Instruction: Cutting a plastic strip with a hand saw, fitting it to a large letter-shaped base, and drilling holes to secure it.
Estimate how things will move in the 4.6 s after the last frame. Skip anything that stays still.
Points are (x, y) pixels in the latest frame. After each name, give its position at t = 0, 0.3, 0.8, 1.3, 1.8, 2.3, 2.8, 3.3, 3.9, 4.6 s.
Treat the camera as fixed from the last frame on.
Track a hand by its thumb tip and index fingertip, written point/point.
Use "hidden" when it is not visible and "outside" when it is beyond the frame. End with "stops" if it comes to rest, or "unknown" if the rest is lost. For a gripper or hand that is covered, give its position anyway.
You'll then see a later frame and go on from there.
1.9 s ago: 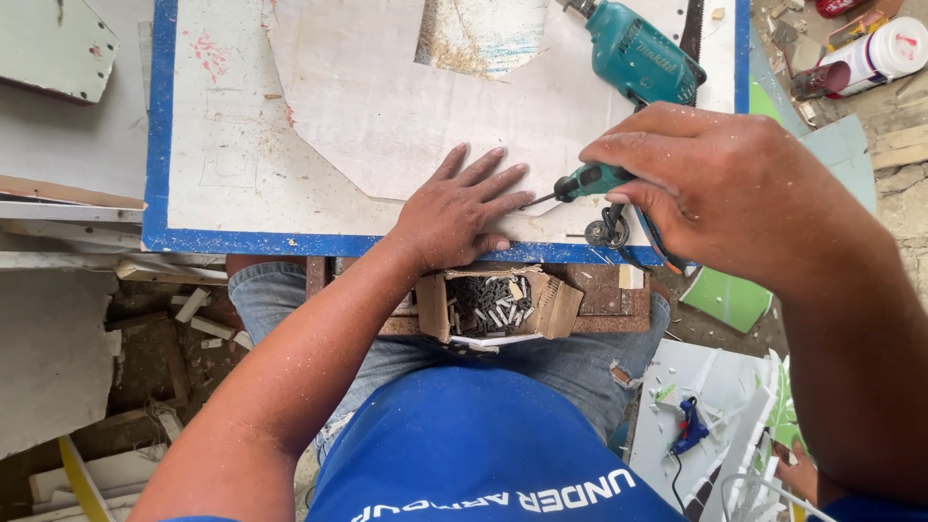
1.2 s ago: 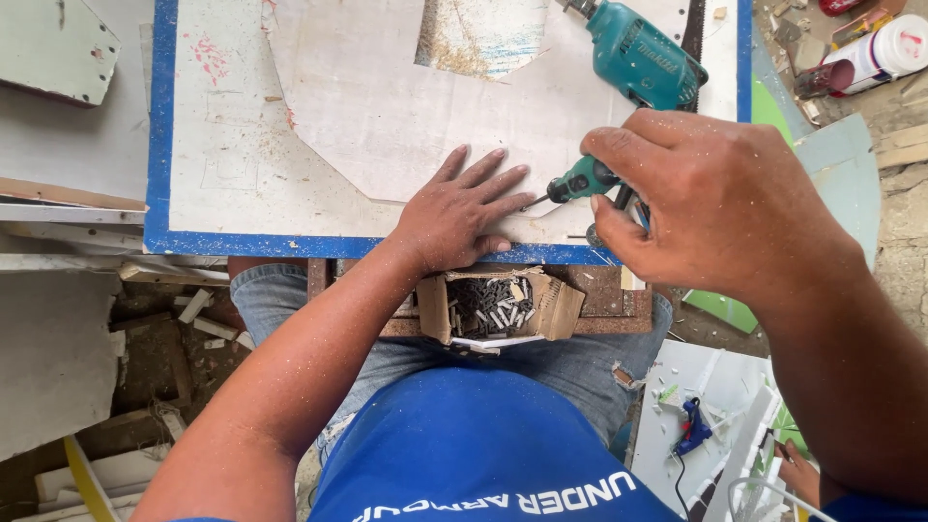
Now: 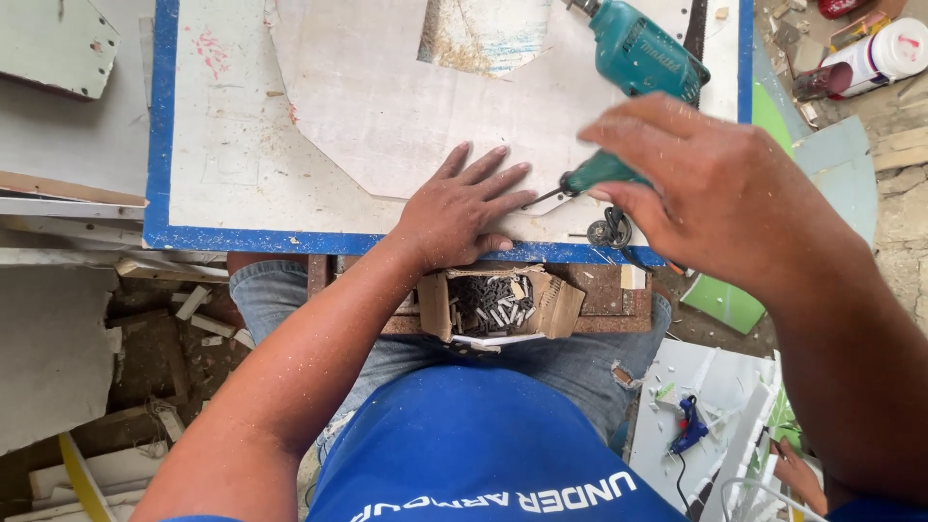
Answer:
green-handled screwdriver: (587, 175) (583, 181) (573, 187) (572, 164) (551, 120) (461, 110) (603, 90) (613, 145) (592, 156) (612, 160)
left hand: (516, 248)/(536, 193) (516, 249)/(538, 194) (514, 247)/(538, 192) (516, 249)/(538, 193) (512, 246)/(534, 189) (509, 249)/(525, 193) (517, 214)/(531, 176) (514, 209)/(539, 189) (512, 214)/(533, 179) (584, 175)/(575, 206)
right hand: (598, 196)/(585, 134) (575, 207)/(608, 169) (617, 201)/(568, 163) (589, 185)/(578, 127) (561, 165)/(605, 159) (464, 129)/(466, 105) (576, 84)/(596, 32) (601, 118)/(601, 130) (568, 201)/(576, 191) (573, 191)/(539, 168)

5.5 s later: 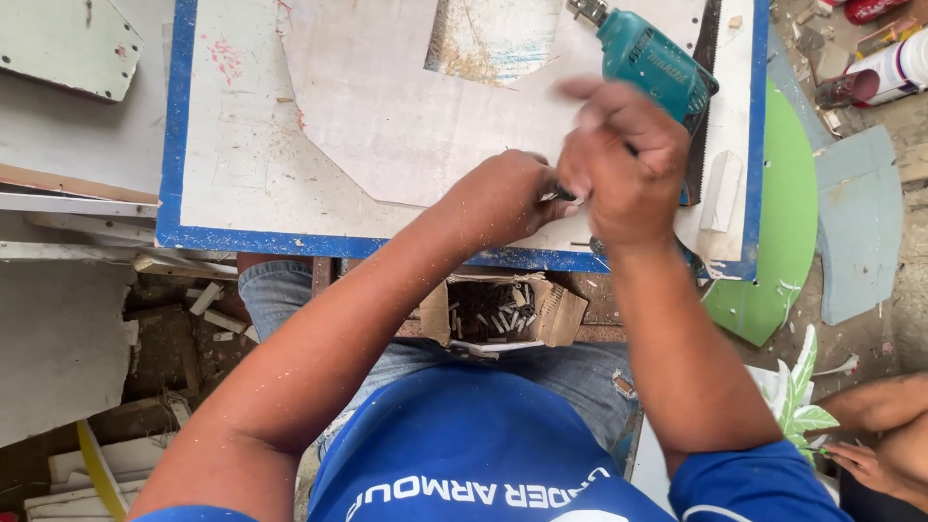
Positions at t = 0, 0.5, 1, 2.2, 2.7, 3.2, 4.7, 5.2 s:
green-handled screwdriver: (594, 171) (593, 181) (572, 195) (594, 172) (580, 172) (589, 173) (587, 185) (603, 167)
left hand: (567, 205)/(560, 199) (550, 209)/(552, 222) (543, 215)/(543, 229) (517, 224)/(523, 230) (549, 217)/(542, 232) (546, 219)/(541, 228) (552, 212)/(552, 223) (544, 219)/(550, 224)
right hand: (569, 148)/(546, 120) (551, 211)/(514, 182) (523, 215)/(507, 201) (571, 124)/(549, 102) (533, 184)/(500, 165) (551, 141)/(531, 128) (550, 211)/(512, 200) (600, 114)/(574, 87)

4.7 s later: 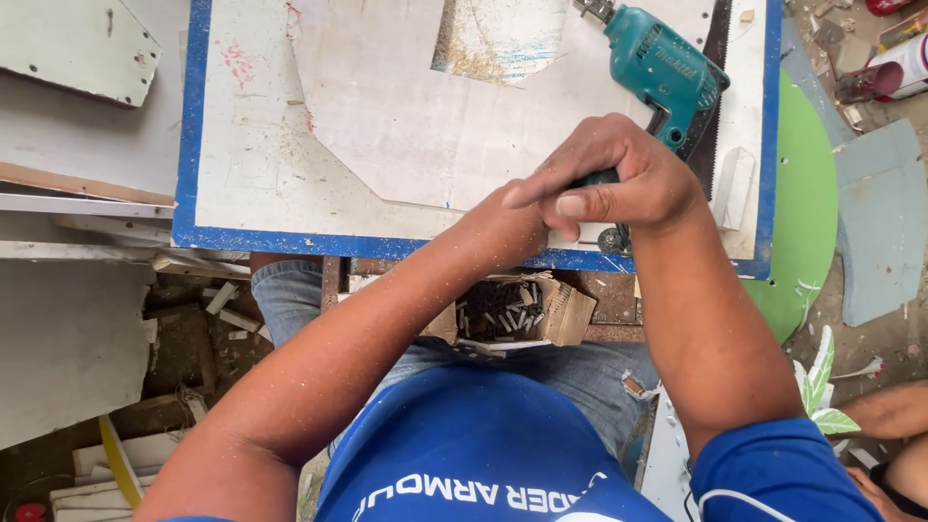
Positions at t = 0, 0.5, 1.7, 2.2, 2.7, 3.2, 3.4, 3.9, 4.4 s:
green-handled screwdriver: (590, 181) (608, 164) (596, 172) (593, 173) (587, 184) (607, 172) (594, 170) (607, 171) (595, 163)
left hand: (559, 210)/(560, 221) (552, 217)/(558, 222) (550, 220)/(555, 230) (576, 217)/(574, 224) (550, 220)/(548, 228) (561, 212)/(545, 222) (535, 214)/(539, 222) (529, 221)/(529, 228) (562, 205)/(570, 210)
right hand: (553, 207)/(515, 197) (604, 110)/(578, 83) (548, 161)/(527, 137) (542, 186)/(508, 169) (533, 191)/(499, 163) (598, 114)/(582, 106) (543, 153)/(521, 132) (582, 127)/(555, 124) (544, 153)/(510, 134)

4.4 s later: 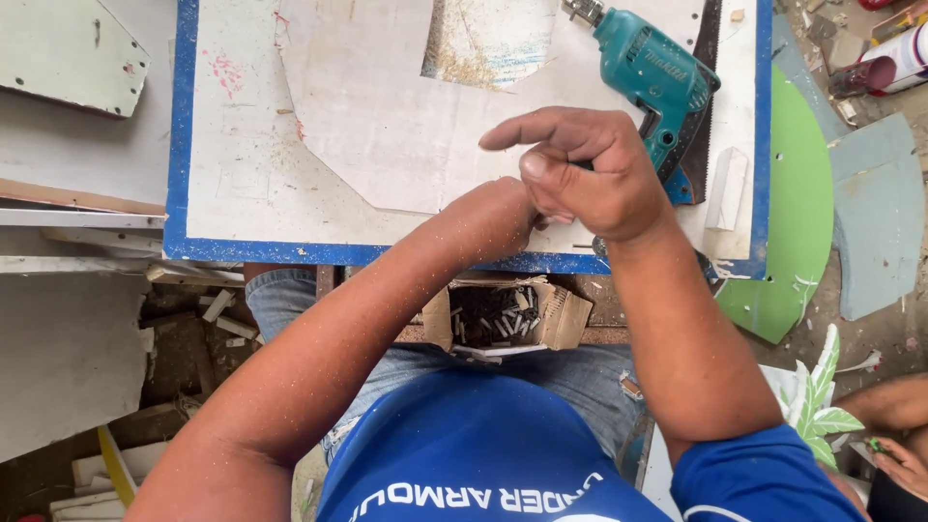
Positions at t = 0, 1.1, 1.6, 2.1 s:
green-handled screwdriver: (579, 170) (605, 207) (732, 301) (655, 359)
left hand: (552, 209)/(560, 214) (538, 241)/(576, 193) (539, 277)/(531, 201) (416, 213)/(423, 180)
right hand: (526, 161)/(492, 142) (549, 184)/(553, 175) (792, 315)/(778, 320) (664, 383)/(669, 358)

